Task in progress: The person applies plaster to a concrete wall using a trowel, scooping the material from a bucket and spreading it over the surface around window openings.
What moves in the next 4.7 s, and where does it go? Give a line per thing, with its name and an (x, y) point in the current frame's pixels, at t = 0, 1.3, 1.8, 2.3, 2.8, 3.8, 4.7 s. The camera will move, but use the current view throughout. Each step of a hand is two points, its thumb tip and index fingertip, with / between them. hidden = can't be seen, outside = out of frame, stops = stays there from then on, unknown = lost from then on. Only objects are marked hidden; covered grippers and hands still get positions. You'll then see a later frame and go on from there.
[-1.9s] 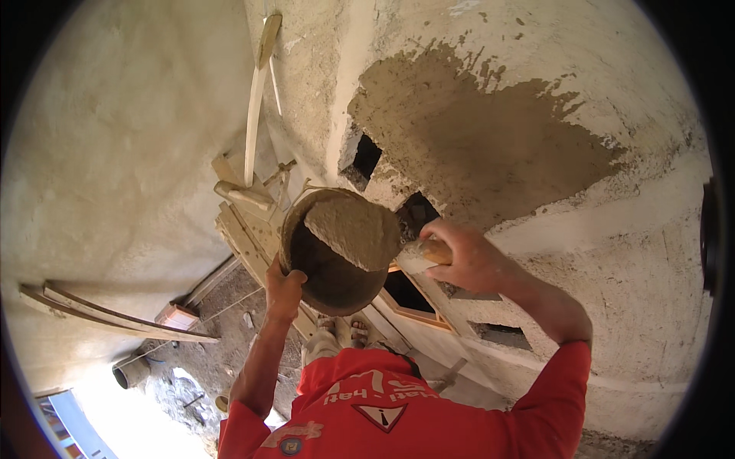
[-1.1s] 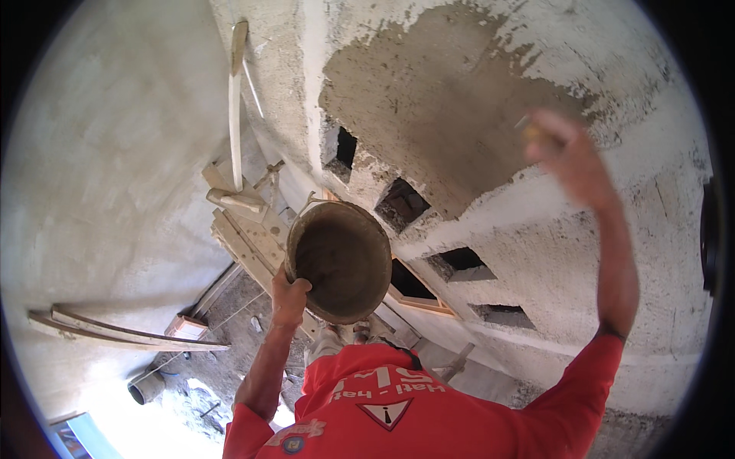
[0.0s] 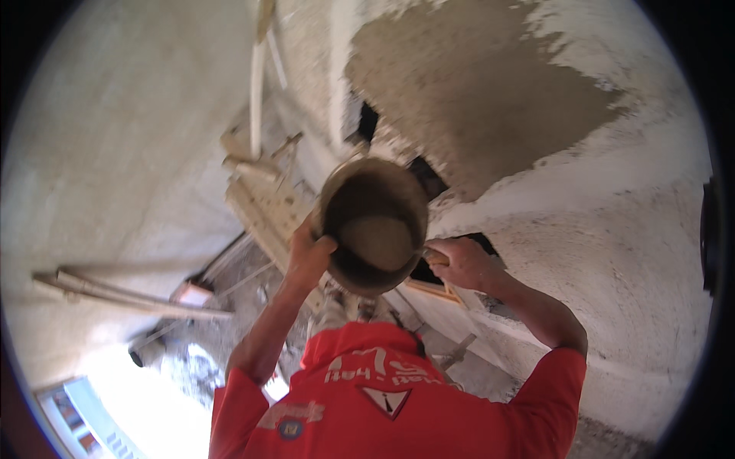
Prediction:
mortar-coated dark bucket: (372, 226) (403, 249) (411, 248) (377, 228) (335, 225) (371, 231) (336, 204)
wooden-handled trowel: (400, 248) (472, 245) (418, 268) (412, 245) (514, 180) (408, 215) (366, 215)
left hand: (330, 243)/(331, 213) (365, 261)/(367, 232) (368, 255)/(371, 222) (333, 247)/(333, 215) (296, 250)/(292, 219) (332, 244)/(331, 208) (296, 228)/(290, 196)
right hand: (435, 269)/(429, 245) (514, 258)/(504, 237) (438, 283)/(429, 263) (448, 267)/(442, 240) (546, 208)/(533, 153) (437, 234)/(428, 223) (402, 234)/(395, 209)

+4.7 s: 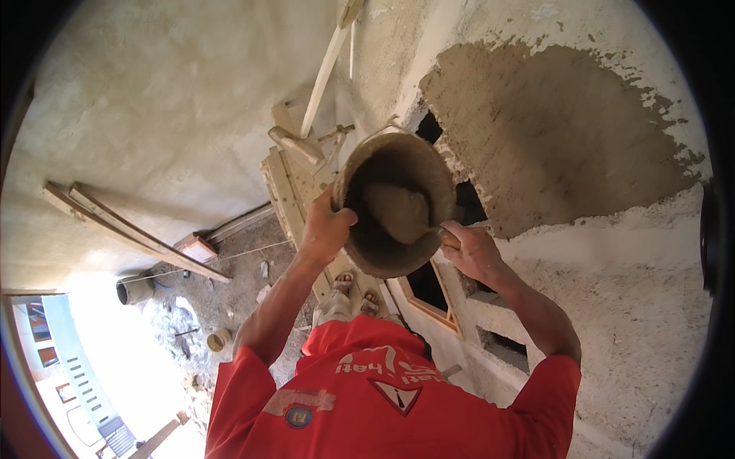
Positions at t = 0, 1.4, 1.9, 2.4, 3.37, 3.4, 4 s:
mortar-coated dark bucket: (396, 204) (367, 204) (372, 206) (376, 208) (363, 187) (361, 187) (341, 202)
wooden-handled trowel: (416, 223) (421, 216) (381, 205) (427, 193) (396, 189) (396, 183) (512, 56)
left hand: (352, 215)/(352, 183) (331, 218)/(332, 192) (333, 219)/(337, 184) (334, 219)/(336, 188) (323, 205)/(323, 176) (322, 205)/(322, 176) (304, 220)/(303, 194)
right hand: (444, 250)/(444, 226) (439, 236)/(434, 227) (397, 236)/(390, 211) (449, 216)/(444, 195) (426, 221)/(432, 194) (429, 216)/(435, 188) (532, 69)/(534, 62)

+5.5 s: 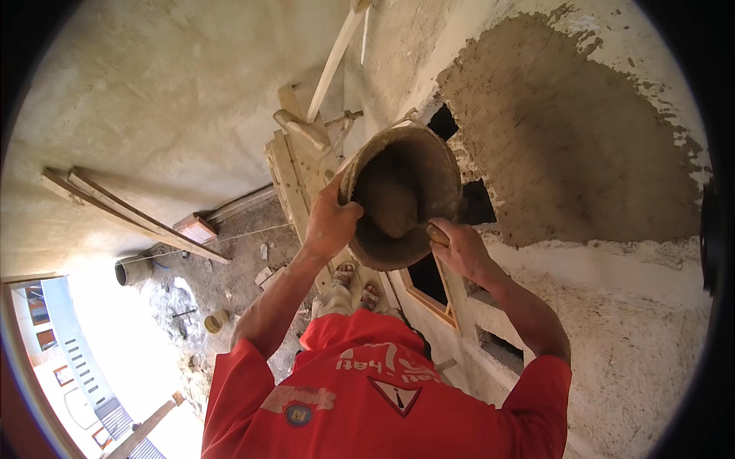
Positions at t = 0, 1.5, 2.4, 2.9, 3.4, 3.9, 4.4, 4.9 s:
mortar-coated dark bucket: (401, 196) (389, 204) (401, 195) (381, 184) (375, 202) (381, 199) (381, 190) (393, 204)
wooden-handled trowel: (407, 216) (445, 185) (399, 217) (491, 134) hidden (479, 210) (397, 195) (421, 194)
left hand: (358, 208)/(357, 173) (345, 213)/(347, 174) (351, 206)/(350, 164) (333, 199)/(333, 163) (329, 217)/(329, 183) (338, 215)/(337, 182) (332, 210)/(333, 174) (342, 217)/(346, 181)
right hand: (432, 247)/(432, 223) (482, 210)/(478, 189) (419, 250)/(420, 224) (535, 202)/(546, 152) unknown

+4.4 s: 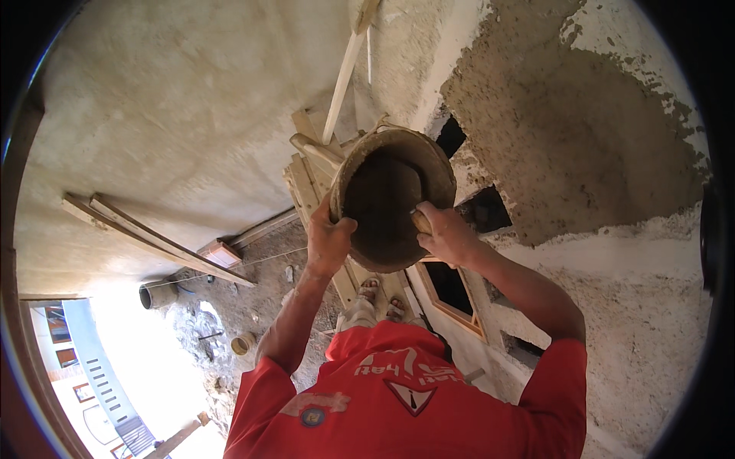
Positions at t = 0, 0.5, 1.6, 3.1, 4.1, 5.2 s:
mortar-coated dark bucket: (393, 200) (405, 212) (415, 211) (393, 211) (407, 215) (419, 232)
wooden-handled trowel: (410, 204) (430, 201) (417, 236) (650, 97) (428, 228) (443, 227)
left hand: (349, 221)/(348, 189) (358, 227)/(360, 194) (375, 224)/(371, 189) (357, 229)/(355, 199) (360, 230)/(363, 199) (371, 238)/(377, 204)
right hand: (421, 236)/(419, 208) (456, 234)/(449, 214) (434, 257)/(435, 238) (667, 146)/(668, 127) (457, 259)/(444, 240) (472, 252)/(455, 230)

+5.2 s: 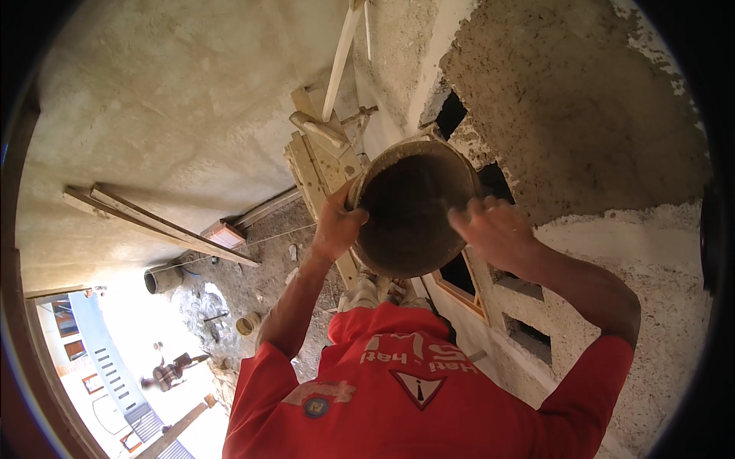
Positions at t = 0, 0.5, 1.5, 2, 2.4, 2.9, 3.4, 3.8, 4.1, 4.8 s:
mortar-coated dark bucket: (415, 208) (407, 202) (394, 207) (375, 201) (379, 197) (397, 188) (425, 215) (419, 208) (408, 179) (415, 166)
wooden-handled trowel: (441, 202) (443, 194) (419, 217) (414, 182) (395, 233) (412, 168) (458, 199) (442, 226) (422, 220) (439, 174)
left hand: (364, 214)/(371, 178) (362, 215)/(362, 179) (366, 219)/(357, 183) (351, 219)/(337, 187) (345, 226)/(331, 194) (367, 212)/(354, 175) (393, 224)/(395, 183) (381, 221)/(382, 179) (365, 210)/(358, 169) (364, 183)/(365, 154)
right hand: (471, 230)/(454, 206) (475, 224)/(464, 201) (449, 233)/(438, 213) (437, 193)/(425, 179) (430, 235)/(425, 222) (437, 187)/(433, 174) (469, 216)/(466, 204) (452, 237)/(456, 239) (424, 224)/(430, 236) (473, 222)/(460, 194)

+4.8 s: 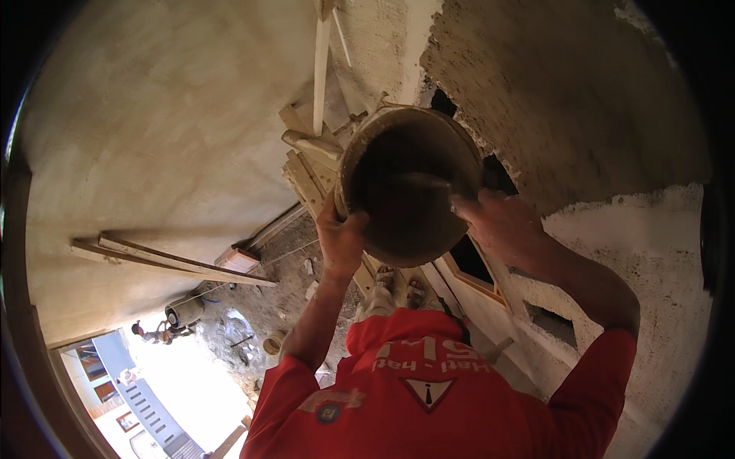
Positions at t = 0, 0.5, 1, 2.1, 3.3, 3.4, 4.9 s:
mortar-coated dark bucket: (410, 186) (464, 211) (500, 259) (484, 364) (477, 324) (476, 324) (486, 368)
wooden-handled trowel: (436, 187) (488, 211) (523, 269) (484, 389) (470, 330) (469, 330) (480, 370)
empty orange bucket: hidden (453, 381) (453, 381) (453, 381) (457, 377) (456, 379) (490, 419)
left hand: (362, 213)/(357, 181) (417, 215)/(423, 190) (467, 251)/(477, 231) (489, 345)/(502, 342) (477, 315)/(485, 308) (478, 312)/(485, 305) (488, 350)/(494, 347)
right hand: (478, 231)/(461, 204) (503, 252)/(497, 223) (521, 298)/(526, 281) (465, 398)/(466, 393) (449, 389)/(448, 386) (450, 388)/(449, 385) (489, 429)/(485, 428)

